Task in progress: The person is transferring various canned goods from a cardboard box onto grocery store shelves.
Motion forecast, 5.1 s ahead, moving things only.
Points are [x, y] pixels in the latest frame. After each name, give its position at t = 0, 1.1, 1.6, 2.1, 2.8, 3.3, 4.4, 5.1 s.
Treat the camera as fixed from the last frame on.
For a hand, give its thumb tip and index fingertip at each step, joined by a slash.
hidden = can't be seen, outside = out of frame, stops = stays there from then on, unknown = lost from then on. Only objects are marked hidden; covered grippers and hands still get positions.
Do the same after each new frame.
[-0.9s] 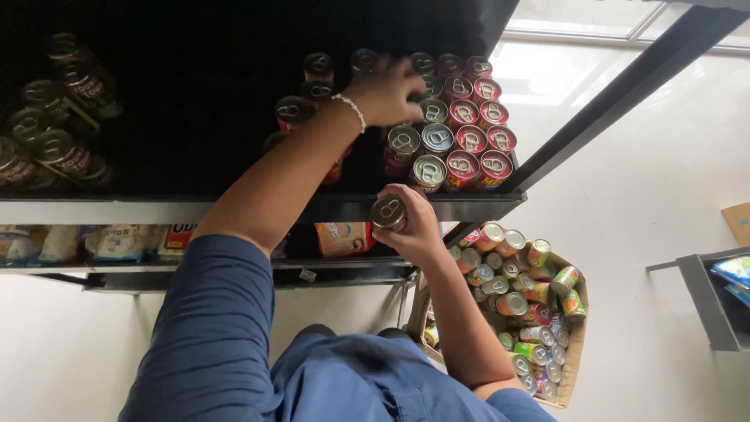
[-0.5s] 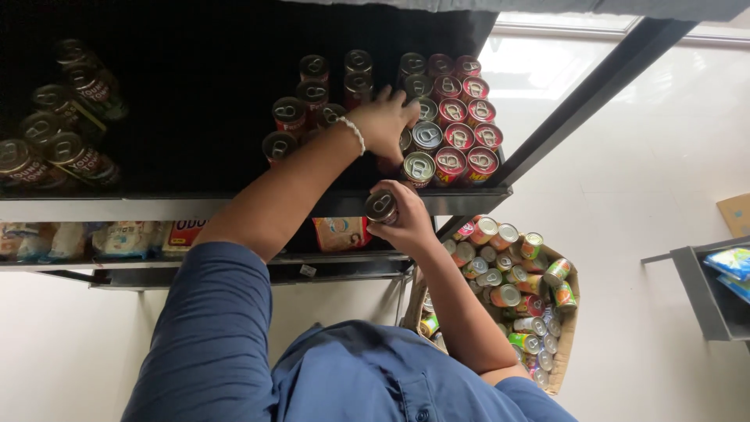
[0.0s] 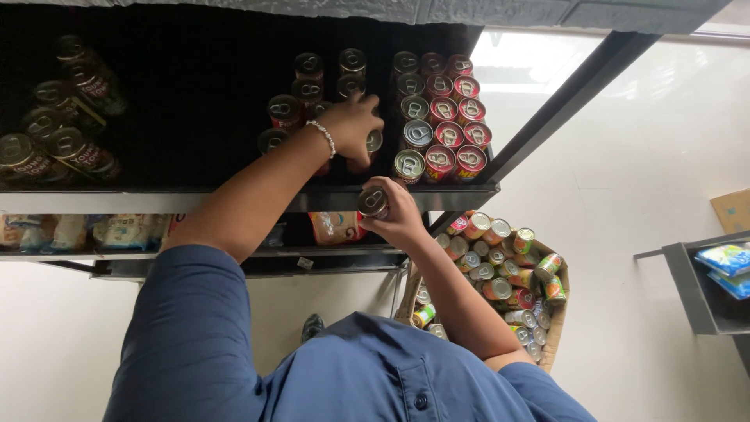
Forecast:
red can with dark pull-tab lid: [374, 202] hidden hidden hidden hidden [367, 135] hidden hidden
green-label sardine can: [368, 147] [381, 100] [379, 109] [379, 82] [376, 71] [376, 71] hidden hidden
green 555 can: hidden hidden hidden hidden hidden hidden [495, 325] [513, 308]
left hand: [361, 164]/[378, 131] [386, 130]/[382, 77] [372, 118]/[382, 90] [371, 85]/[375, 69] [367, 121]/[365, 115] [403, 190]/[412, 189] [472, 321]/[479, 315] [509, 320]/[520, 302]
right hand: [362, 221]/[369, 185] [434, 183]/[431, 171] [408, 212]/[405, 201] [365, 209]/[370, 178] [367, 216]/[369, 179] [389, 233]/[398, 196] [523, 350]/[540, 347] [507, 345]/[521, 334]

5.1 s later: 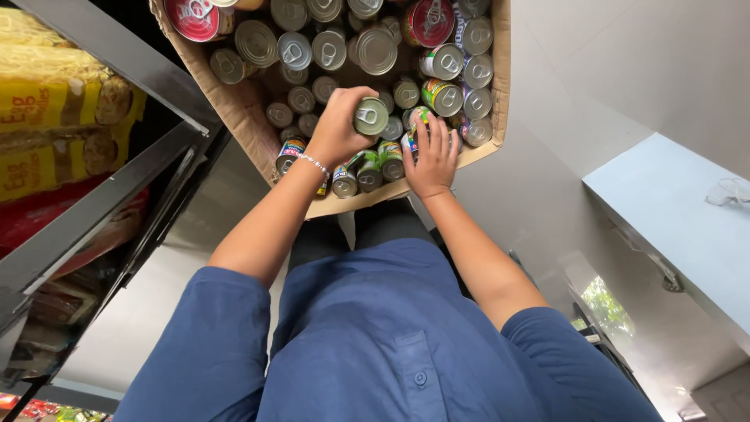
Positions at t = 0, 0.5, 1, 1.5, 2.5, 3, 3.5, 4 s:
green 555 can: [370, 116] [407, 91] hidden hidden hidden hidden hidden hidden
green and red can: hidden hidden hidden [352, 152] [301, 115] hidden hidden hidden
green and yellow can: [418, 121] [420, 124] [422, 128] [422, 130] [376, 89] [388, 109] hidden hidden
left hand: [375, 137]/[375, 97] [402, 87]/[418, 66] [371, 110]/[379, 88] [336, 116]/[327, 87] [307, 137]/[300, 115] [285, 117]/[283, 99] [303, 118]/[292, 94] [325, 231]/[298, 179]
right hand: [407, 147]/[420, 117] [409, 151]/[420, 124] [408, 151]/[435, 117] [414, 150]/[435, 121] [371, 105]/[394, 76] [372, 111]/[399, 89] [367, 129]/[367, 92] [374, 204]/[346, 175]

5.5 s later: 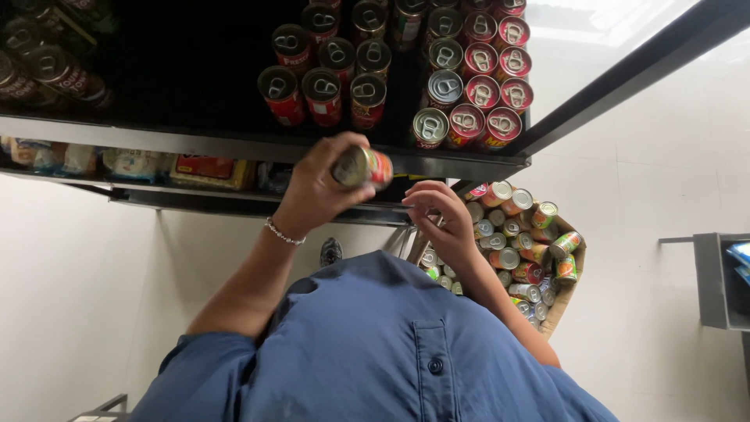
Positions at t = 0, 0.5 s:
red and orange label can: [361, 168] [354, 109]
left hand: [375, 200]/[369, 149] [375, 133]/[344, 78]
right hand: [412, 211]/[407, 202] [386, 209]/[382, 196]

